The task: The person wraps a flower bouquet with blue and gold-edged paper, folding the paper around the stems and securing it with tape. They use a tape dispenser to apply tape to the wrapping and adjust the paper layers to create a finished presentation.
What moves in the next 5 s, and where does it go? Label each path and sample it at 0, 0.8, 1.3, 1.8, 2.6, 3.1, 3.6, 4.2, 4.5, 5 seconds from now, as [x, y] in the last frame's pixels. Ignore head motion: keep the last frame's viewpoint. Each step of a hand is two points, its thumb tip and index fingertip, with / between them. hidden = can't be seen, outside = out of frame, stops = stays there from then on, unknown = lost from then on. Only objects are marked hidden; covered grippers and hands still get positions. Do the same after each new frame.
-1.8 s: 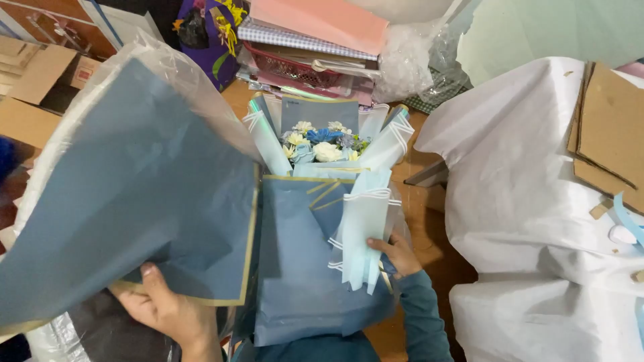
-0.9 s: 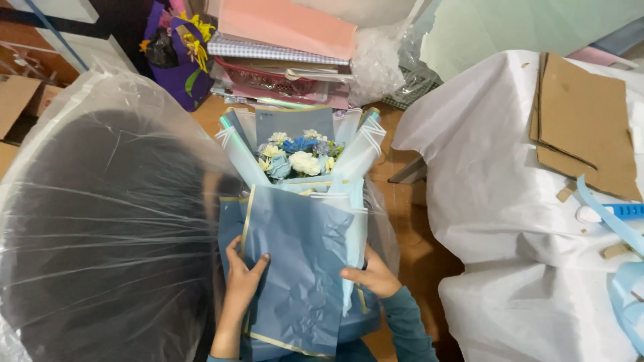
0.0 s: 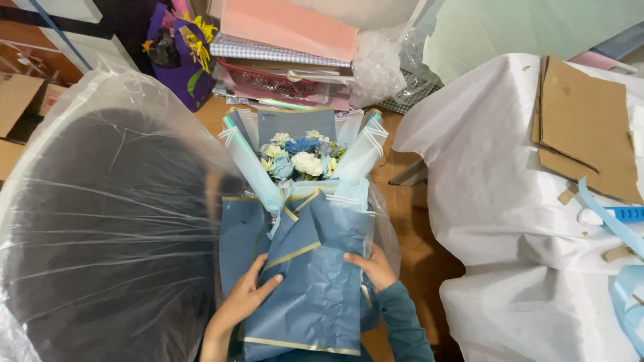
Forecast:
blue gold-edged wrapping sheet: [307, 292] [398, 268] [419, 239] outside outside outside [619, 123] outside [624, 45] [552, 34]
stack of blue wrapping sheets: [327, 216] [337, 236] [358, 210] [491, 126] outside [605, 167] outside [639, 179] [624, 166] outside
narrow folded blue sheet: [241, 236] [250, 271] [238, 265] [295, 199] outside outside stops
light blue pleated paper pieces: [350, 199] [461, 198] [507, 181] hidden hidden outside outside outside stops
left hand: [280, 274]/[268, 252] [248, 269]/[217, 250] [255, 283]/[239, 302] [295, 216]/[278, 243] outside [538, 55]/[523, 55] [608, 205]/[627, 155] outside/[627, 83] [610, 37]/[609, 26] [551, 11]/outside
right hand: [345, 253]/[346, 240] [424, 250]/[421, 233] [450, 233]/[449, 222] outside outside outside outside outside outside [632, 167]/[624, 155]

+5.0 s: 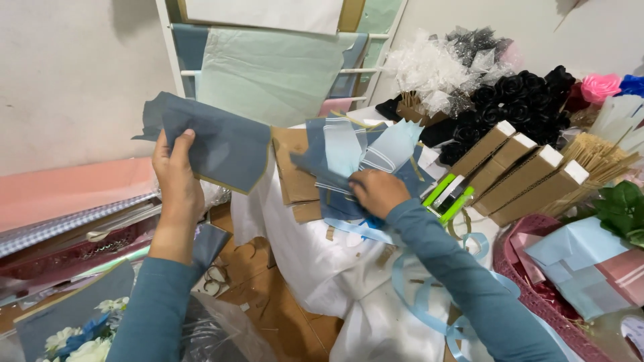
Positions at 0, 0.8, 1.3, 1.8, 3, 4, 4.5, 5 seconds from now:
blue gold-edged wrapping sheet: [213, 141] [218, 152] [214, 190] [196, 246] [174, 215] [173, 218] [171, 230] [186, 318]
stack of blue wrapping sheets: [357, 176] [372, 134] [381, 147] [390, 139] [394, 144] [349, 179] [348, 177] [345, 182]
light blue pleated paper pieces: [370, 149] [343, 159] [341, 170] [347, 136] hidden [402, 145] stops
left hand: [193, 130]/[184, 118] [208, 138]/[207, 133] [174, 194]/[178, 176] [155, 233]/[157, 208] [153, 202]/[154, 173] [138, 209]/[145, 190] [150, 216]/[159, 203] [186, 290]/[203, 288]
right hand: [356, 187]/[350, 179] [365, 165]/[338, 157] [363, 215]/[378, 199] [389, 182]/[383, 166] [416, 143]/[432, 128] [334, 268]/[324, 262] [351, 252]/[341, 239] [253, 321]/[238, 245]

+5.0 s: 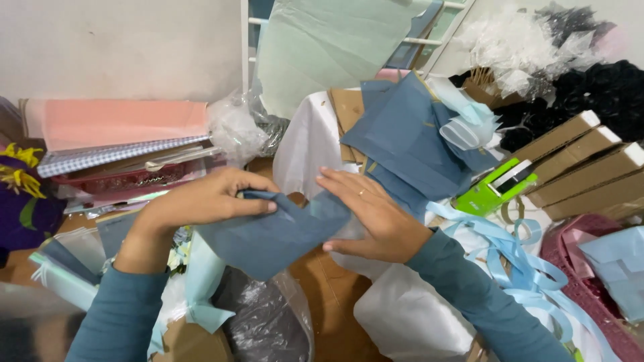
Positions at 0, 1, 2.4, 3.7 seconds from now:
blue gold-edged wrapping sheet: [270, 231] [150, 271] outside [196, 359]
left hand: [275, 207]/[288, 210] [163, 346]/[177, 325] outside outside
right hand: [322, 247]/[317, 180] [201, 307]/[201, 275] outside [241, 348]/[245, 318]

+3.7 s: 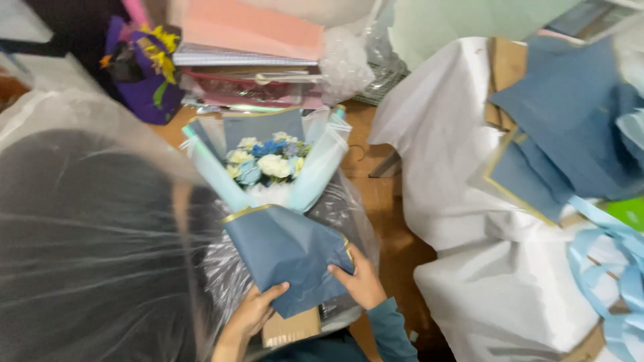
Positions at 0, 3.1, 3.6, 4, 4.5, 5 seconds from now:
blue gold-edged wrapping sheet: [287, 256] hidden [234, 215] [186, 238] [82, 286] [80, 277]
pleated blue gold-edged sheet: hidden outside [625, 29] [227, 192] [223, 208] [188, 263]
right hand: [329, 262]/[334, 240] outside [636, 113]/outside [306, 213]/[308, 198] [286, 226]/[293, 225] [260, 274]/[254, 255]

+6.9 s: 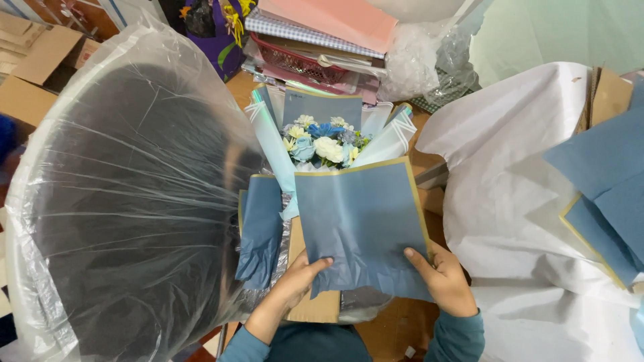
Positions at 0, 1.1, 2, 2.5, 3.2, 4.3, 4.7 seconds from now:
blue gold-edged wrapping sheet: [362, 229] [357, 241] [322, 225] [314, 217] [343, 234] [370, 253] [412, 233]
pleated blue gold-edged sheet: [259, 231] [259, 231] [259, 231] [259, 231] [259, 231] [354, 187] [354, 185]
left hand: [331, 257]/[327, 241] [299, 224]/[315, 223] [312, 232]/[315, 223] [311, 230]/[312, 216] [308, 240]/[315, 225] [351, 227]/[353, 209] [346, 230]/[351, 214]
right hand: [408, 248]/[401, 250] [400, 257]/[394, 242] [347, 262]/[360, 229] [355, 256]/[357, 237] [363, 258]/[368, 243] [379, 266]/[380, 264] [406, 259]/[411, 261]

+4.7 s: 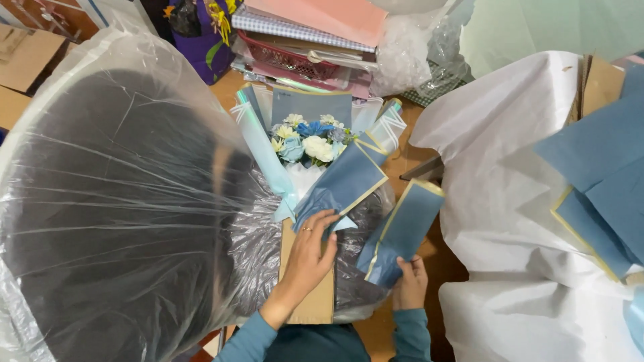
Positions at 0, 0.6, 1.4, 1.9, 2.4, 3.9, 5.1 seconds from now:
blue gold-edged wrapping sheet: [402, 233] [243, 202] [242, 224] stops
pleated blue gold-edged sheet: [342, 186] [340, 189] [357, 220] [345, 241] [363, 246] [305, 223] [315, 212]
blue and white flower bouquet: [312, 159] [312, 159] [312, 159] [312, 159] [312, 159] [317, 161] [380, 200]
left hand: [334, 234]/[339, 217] [259, 231]/[255, 222] [339, 245]/[341, 235] [328, 251]/[333, 255] [337, 275]/[334, 235] [290, 246]/[292, 245] [290, 235]/[299, 228]
right hand: [399, 258]/[404, 260] [359, 221]/[365, 215] [350, 235]/[358, 215] [383, 233]/[399, 213] [371, 238]/[371, 221] [332, 210]/[335, 212] [453, 277]/[459, 262]

